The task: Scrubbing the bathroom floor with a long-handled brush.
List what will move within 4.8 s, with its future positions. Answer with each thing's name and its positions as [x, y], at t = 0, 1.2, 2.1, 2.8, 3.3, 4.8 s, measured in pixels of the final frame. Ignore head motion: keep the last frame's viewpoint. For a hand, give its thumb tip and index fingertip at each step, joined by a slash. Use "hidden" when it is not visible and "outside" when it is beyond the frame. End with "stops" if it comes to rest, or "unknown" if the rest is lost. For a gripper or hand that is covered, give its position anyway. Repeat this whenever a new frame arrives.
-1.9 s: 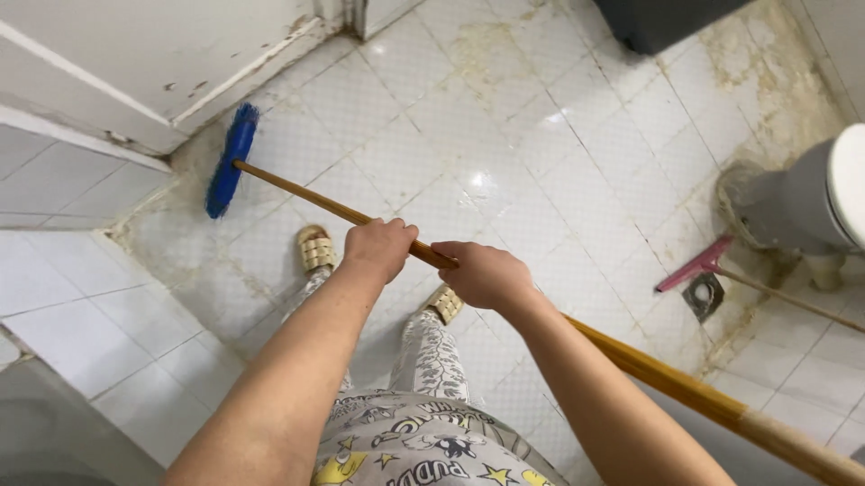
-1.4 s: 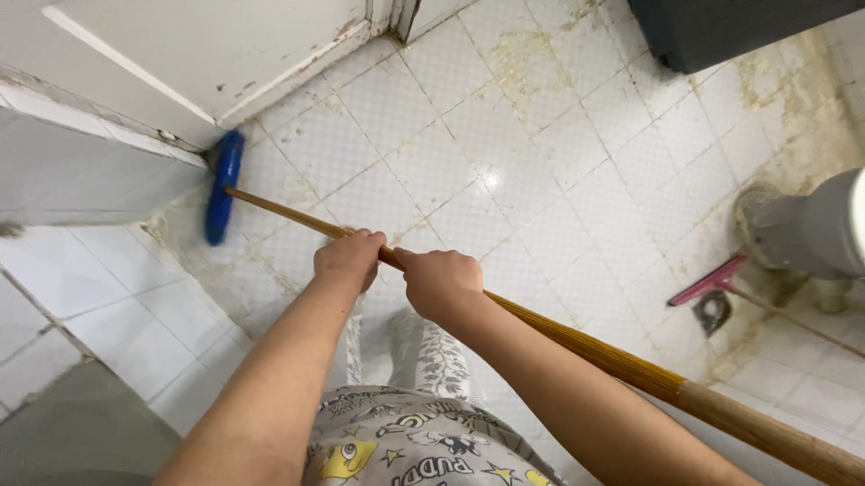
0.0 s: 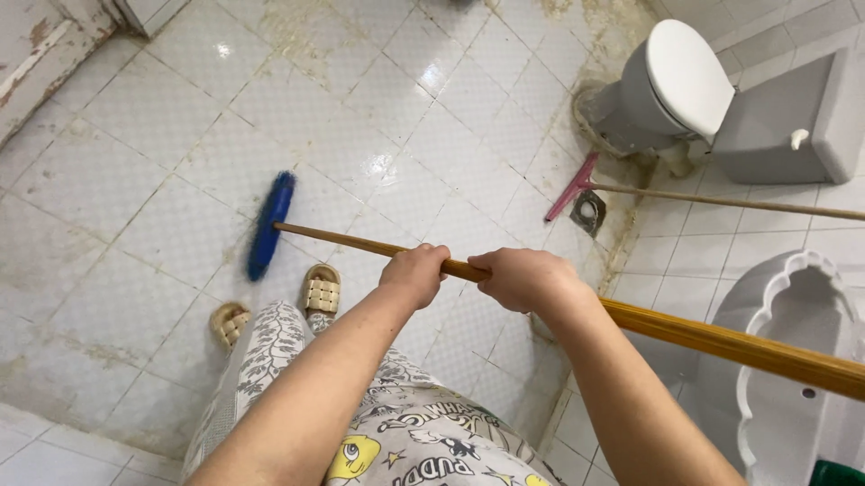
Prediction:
long wooden-handled brush with blue head: [459, 269] [128, 247] outside [0, 59] outside outside
left hand: [442, 271]/[442, 268] [114, 264]/[120, 252] outside [51, 76]/[35, 78] outside [6, 265]/[4, 275]
right hand: [481, 285]/[469, 266] [129, 255]/[108, 235] outside outside outside outside

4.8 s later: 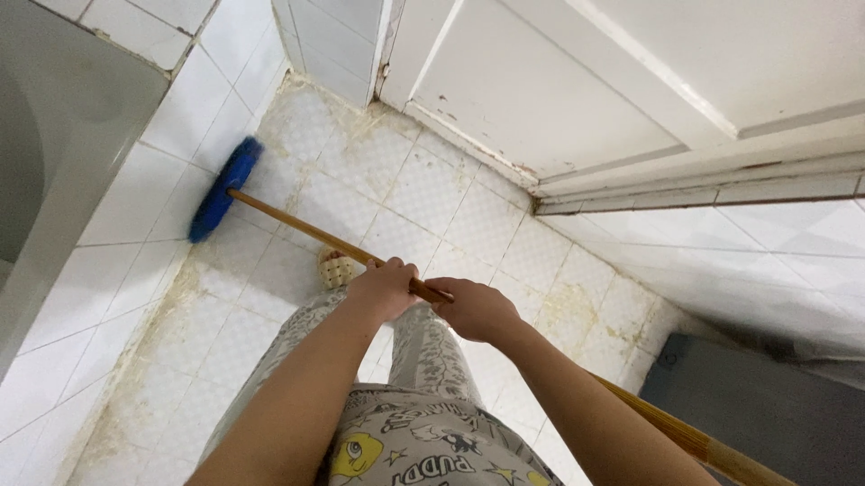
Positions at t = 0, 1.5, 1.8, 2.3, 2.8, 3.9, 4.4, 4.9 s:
long wooden-handled brush with blue head: [424, 290] [556, 474] outside outside [361, 479] outside outside outside
left hand: [422, 295]/[409, 279] [549, 474]/[539, 449] outside/[563, 483] outside/[500, 474] [355, 482]/[353, 460] outside outside outside
right hand: [434, 304]/[428, 287] outside/[568, 477] outside outside outside outside outside outside

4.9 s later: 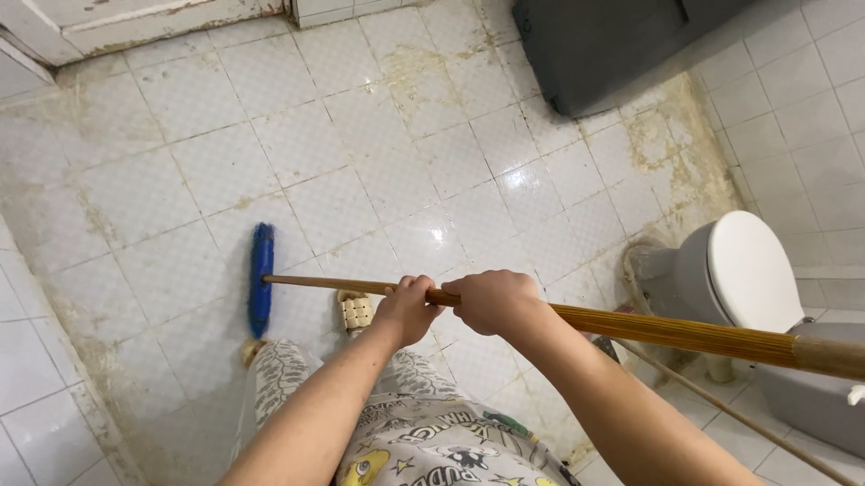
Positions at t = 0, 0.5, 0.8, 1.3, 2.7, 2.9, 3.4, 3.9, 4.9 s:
long wooden-handled brush with blue head: [439, 297] [353, 318] [232, 374] [171, 441] [463, 314] [500, 306] [540, 300] [455, 382] outside
left hand: [440, 303]/[432, 294] [355, 320]/[343, 315] [241, 375]/[236, 366] [190, 436]/[192, 418] [463, 315]/[454, 310] [497, 310]/[486, 301] [538, 302]/[525, 294] [452, 384]/[439, 374] outside/[283, 474]
right hand: [460, 307]/[445, 301] [362, 333]/[353, 325] [228, 394]/[233, 374] [148, 470]/[142, 460] [487, 327]/[471, 307] [524, 320]/[509, 299] [565, 316]/[553, 302] [478, 407]/[466, 381] outside

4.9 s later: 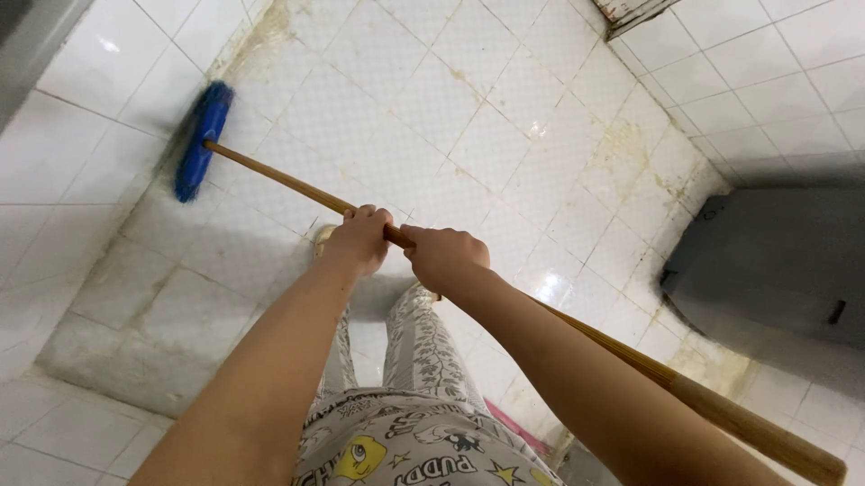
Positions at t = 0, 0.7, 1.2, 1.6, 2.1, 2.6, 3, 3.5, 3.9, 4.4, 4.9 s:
long wooden-handled brush with blue head: [397, 236] [519, 270] [630, 307] [666, 330] [611, 301] [458, 282] [288, 308] [86, 342] [40, 316] [167, 157] outside
left hand: [386, 236]/[385, 225] [502, 274]/[500, 259] [613, 305]/[604, 294] [651, 331]/[640, 317] [597, 304]/[581, 294] [445, 288]/[428, 278] [286, 315]/[271, 304] [103, 348]/[90, 336] [70, 324]/[58, 314] [185, 186]/[177, 176] [262, 26]/[253, 30]
right hand: [409, 250]/[401, 242] [557, 291]/[535, 281] [664, 324]/[645, 316] [697, 348]/[687, 355] [634, 321]/[629, 311] [482, 305]/[480, 282] [298, 334]/[306, 312] [88, 351]/[80, 335] [11, 338]/outside [147, 153]/[140, 136] outside

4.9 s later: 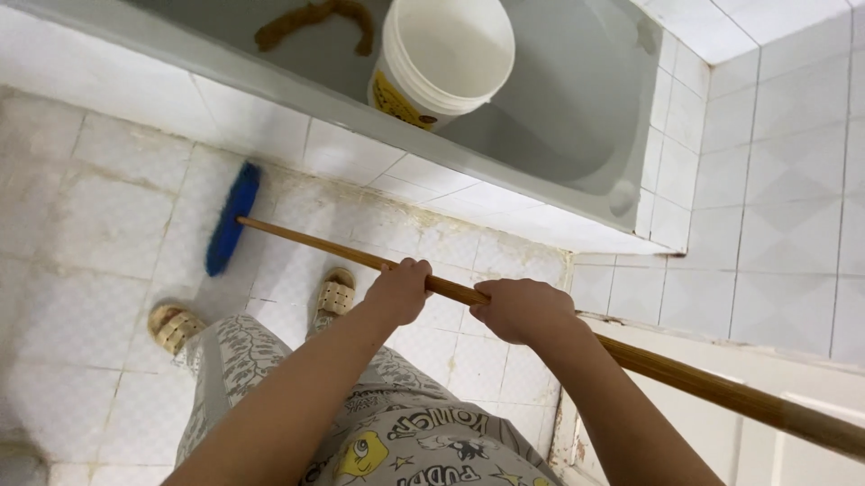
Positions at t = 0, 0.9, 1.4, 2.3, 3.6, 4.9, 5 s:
long wooden-handled brush with blue head: [453, 290] [354, 264] [106, 247] [166, 282] [443, 367] [60, 364] [72, 362]
left hand: [430, 289]/[424, 280] [326, 270]/[320, 251] [85, 249]/[89, 236] [164, 281]/[164, 274] [423, 362]/[417, 348] [75, 361]/[76, 342] [84, 359]/[87, 343]
right hand: [475, 309]/[480, 297] [374, 286]/[388, 277] [95, 269]/[138, 264] [151, 306]/[190, 299] [468, 399]/[478, 394] [51, 412]/[51, 371] [65, 406]/[57, 370]

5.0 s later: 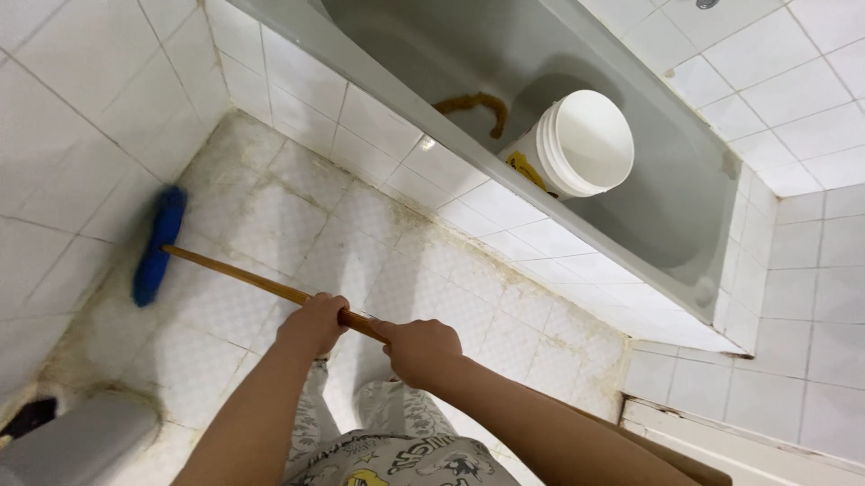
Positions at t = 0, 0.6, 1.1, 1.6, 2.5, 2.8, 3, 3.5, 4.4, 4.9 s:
long wooden-handled brush with blue head: [359, 323] [459, 366] [556, 429] [607, 474] [417, 408] [358, 393] [338, 384] [408, 397] outside outside
left hand: [346, 325]/[344, 314] [438, 365]/[436, 352] [529, 421]/[524, 407] [578, 459]/[569, 443] [387, 397]/[383, 387] [327, 393]/[335, 375] [311, 383]/[316, 367] [389, 393]/[385, 383] outside/[558, 476] outside
right hand: [389, 349]/[371, 324] [495, 398]/[480, 369] [599, 467]/[582, 436] outside [446, 437]/[445, 430] [384, 420]/[389, 407] [368, 408]/[357, 382] [459, 434]/[433, 398] outside outside

